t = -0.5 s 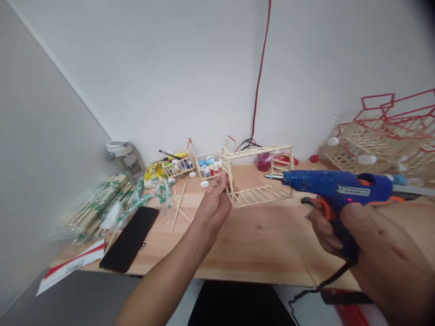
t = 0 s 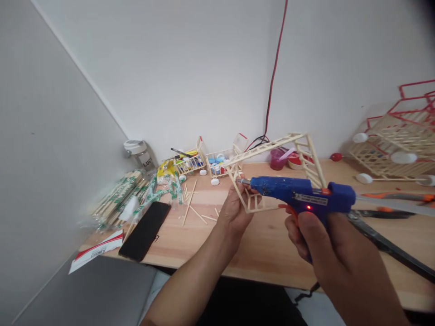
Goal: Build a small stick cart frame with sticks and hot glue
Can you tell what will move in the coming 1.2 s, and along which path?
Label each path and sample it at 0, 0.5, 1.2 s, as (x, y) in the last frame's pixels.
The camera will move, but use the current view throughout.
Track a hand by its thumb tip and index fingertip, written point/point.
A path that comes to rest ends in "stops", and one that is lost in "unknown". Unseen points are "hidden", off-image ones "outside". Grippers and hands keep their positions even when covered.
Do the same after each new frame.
blue hot glue gun: (306, 198) (296, 198) (293, 199)
right hand: (297, 218)/(291, 227) (288, 213)/(285, 223) (286, 214)/(284, 226)

